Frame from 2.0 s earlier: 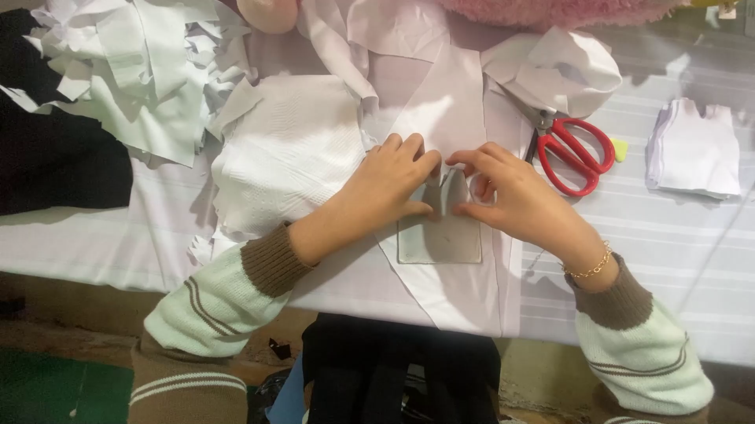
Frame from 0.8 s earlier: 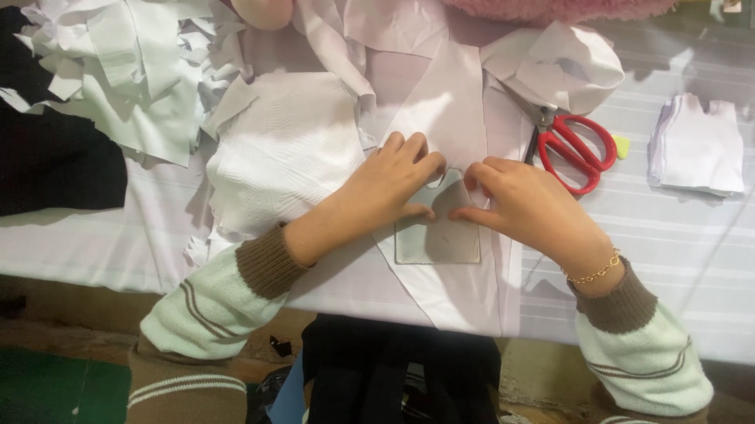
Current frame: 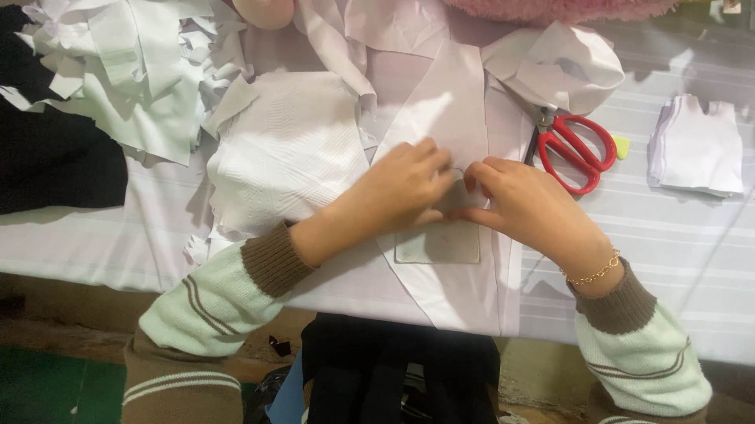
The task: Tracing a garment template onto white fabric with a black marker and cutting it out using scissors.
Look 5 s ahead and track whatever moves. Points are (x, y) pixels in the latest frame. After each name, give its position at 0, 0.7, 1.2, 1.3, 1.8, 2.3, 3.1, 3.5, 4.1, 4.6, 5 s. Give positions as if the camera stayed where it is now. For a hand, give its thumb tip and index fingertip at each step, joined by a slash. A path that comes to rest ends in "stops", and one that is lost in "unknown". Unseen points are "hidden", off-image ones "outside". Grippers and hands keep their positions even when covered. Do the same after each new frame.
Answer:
grey vest-shaped template: (438, 228) (435, 227) (436, 239) (437, 241) (439, 266) (438, 246) stops
long angular white fabric piece: (448, 139) (436, 162) (435, 172) (435, 174) (446, 168) stops
left hand: (439, 218)/(450, 178) (460, 340)/(449, 329) (455, 355)/(444, 356) (454, 355)/(444, 357) (464, 239)/(453, 231) (432, 229)/(440, 185) (432, 232)/(443, 187) (432, 229)/(438, 184) (432, 232)/(437, 192) (438, 237)/(438, 198) (435, 239)/(432, 202)
right hand: (457, 217)/(473, 190) (446, 234)/(460, 172) (451, 253)/(460, 195) (450, 254)/(458, 194) (455, 254)/(461, 182) (453, 259)/(465, 186) stops

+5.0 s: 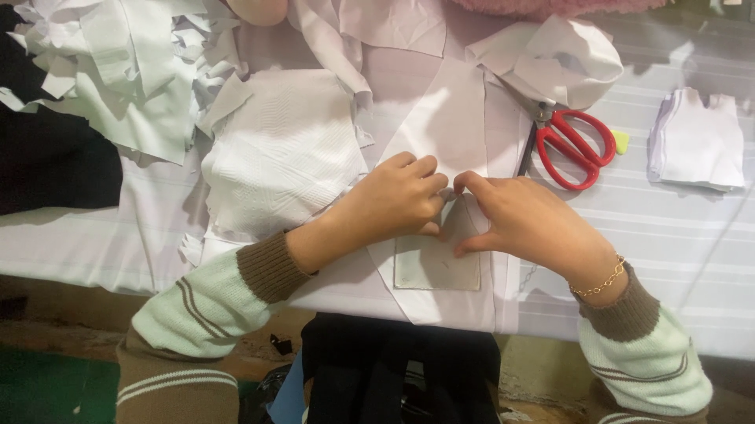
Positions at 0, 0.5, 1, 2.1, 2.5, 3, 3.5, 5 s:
grey vest-shaped template: (438, 249) (437, 248) (436, 248) (432, 248) (433, 249) (453, 254) stops
black marker pen: (526, 159) (526, 159) (526, 159) (526, 159) (514, 170) (525, 183) (536, 196) (539, 189)
red-handled scissors: (560, 133) (560, 133) (560, 133) (560, 133) (560, 133) (557, 133) (552, 166) (565, 157)
left hand: (433, 237)/(430, 200) (438, 221)/(426, 185) (431, 225)/(435, 177) (433, 208)/(446, 205) (442, 229)/(430, 223) (439, 274)/(438, 230) (442, 277)/(437, 233) (447, 286)/(467, 231)
right hand: (454, 258)/(464, 189) (454, 261)/(464, 190) (454, 263)/(464, 189) (478, 202)/(477, 173) (528, 180)/(513, 193) (530, 198)/(528, 170) (587, 233)/(566, 196) (501, 186)/(507, 188)

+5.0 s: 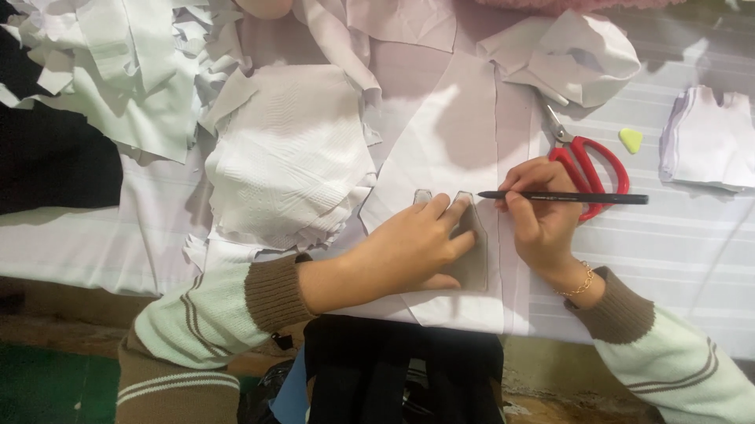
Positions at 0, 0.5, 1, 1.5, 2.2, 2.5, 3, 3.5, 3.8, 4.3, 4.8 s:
black marker pen: (563, 197) (554, 195) (549, 198) (553, 202) (551, 220) (557, 223) (562, 234) (560, 248) (562, 253) (560, 274) (560, 281)
left hand: (454, 287)/(475, 231) (456, 292)/(473, 239) (454, 290)/(475, 238) (453, 288)/(478, 237) (453, 289)/(482, 237) (452, 288)/(482, 236) (456, 288)/(484, 233) (456, 290)/(485, 244) (456, 289)/(486, 243) (454, 285)/(481, 244) (469, 266)/(490, 239)
right hand: (511, 187)/(517, 188) (504, 188)/(507, 188) (504, 187)/(505, 189) (506, 194)/(504, 198) (504, 206)/(503, 209) (509, 214)/(509, 217) (512, 222)/(514, 227) (512, 236)/(513, 239) (512, 236)/(512, 241) (509, 253)/(506, 258) (512, 259)/(507, 262)

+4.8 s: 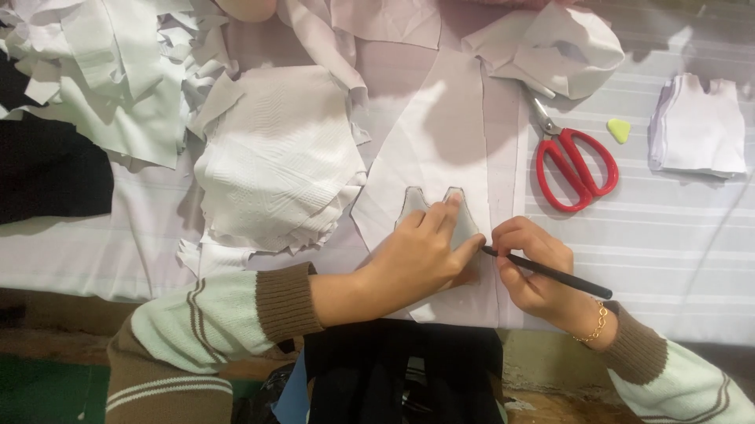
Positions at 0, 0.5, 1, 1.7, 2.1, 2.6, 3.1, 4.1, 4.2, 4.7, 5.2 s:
black marker pen: (547, 272) (548, 284) (549, 298) (553, 299) (555, 138) (525, 148) (527, 154) (519, 175) (519, 171) (507, 184) (488, 183)
left hand: (462, 261)/(481, 234) (468, 272)/(487, 233) (472, 276)/(486, 235) (475, 280)/(489, 231) (479, 285)/(475, 228) (479, 279)/(472, 229) (478, 280)/(470, 229) (478, 281)/(475, 228) (477, 280)/(474, 229) stops
right hand: (503, 252)/(499, 256) (499, 262)/(498, 270) (499, 279)/(498, 285) (506, 289)/(500, 291) (506, 152)/(509, 155) (479, 162)/(481, 163) (481, 165)/(481, 168) (473, 177)/(470, 181) (475, 175)/(470, 178) (458, 193)/(459, 195) (499, 160)/(478, 169)

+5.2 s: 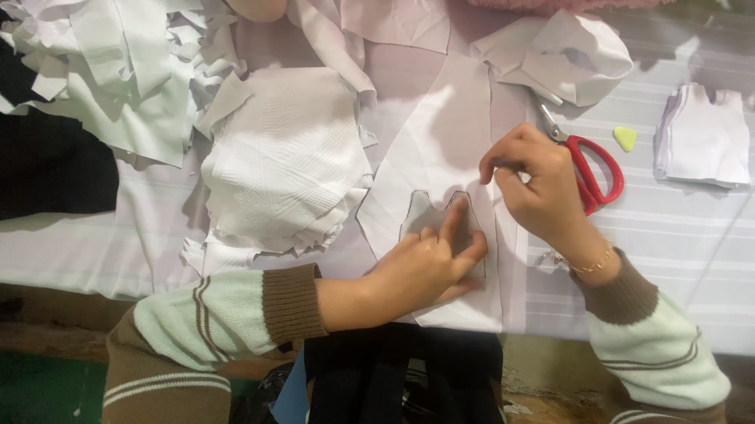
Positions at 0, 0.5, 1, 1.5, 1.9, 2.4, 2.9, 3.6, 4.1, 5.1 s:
black marker pen: (495, 189) (479, 187) (476, 195) (543, 150) (499, 175) (503, 180) (502, 183) (501, 185) (508, 183) (486, 166)
left hand: (476, 284)/(480, 237) (480, 282)/(478, 237) (427, 256)/(436, 233) (412, 247)/(429, 224) (417, 246)/(429, 225) (417, 249)/(428, 227) (418, 250)/(429, 229) (418, 254)/(447, 227) (417, 256)/(446, 228) (440, 277)/(449, 228)
right hand: (507, 167)/(486, 175) (482, 183)/(469, 186) (477, 192)/(469, 190) (523, 131)/(477, 152) (452, 179)/(459, 178) (459, 186)/(461, 185) (459, 190)/(457, 191) (459, 191)/(457, 194) (467, 193)/(463, 197) (444, 176)/(440, 179)

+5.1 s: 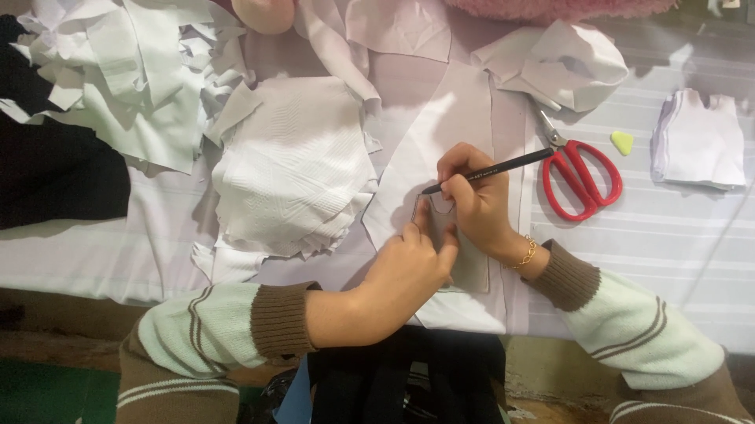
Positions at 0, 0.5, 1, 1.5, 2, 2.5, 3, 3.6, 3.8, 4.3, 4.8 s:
black marker pen: (487, 171) (482, 173) (489, 178) (474, 188) (475, 189) (477, 188) (468, 203) (464, 206) (462, 205) (472, 173) (456, 211)
left hand: (444, 280)/(452, 231) (447, 283)/(453, 231) (430, 263)/(448, 239) (437, 269)/(465, 228) (434, 267)/(455, 242) (434, 263)/(451, 230) (435, 266)/(454, 228) (433, 268)/(452, 232) (433, 269)/(451, 237) (453, 264)/(446, 231) (430, 272)/(445, 238)
right hand: (447, 180)/(443, 183) (440, 183)/(437, 186) (453, 190)/(449, 189) (444, 203)/(435, 205) (444, 201)/(439, 204) (446, 194)/(438, 197) (432, 213)/(426, 217) (434, 218)/(427, 224) (433, 223)/(425, 228) (444, 172)/(440, 168) (441, 227)/(427, 228)

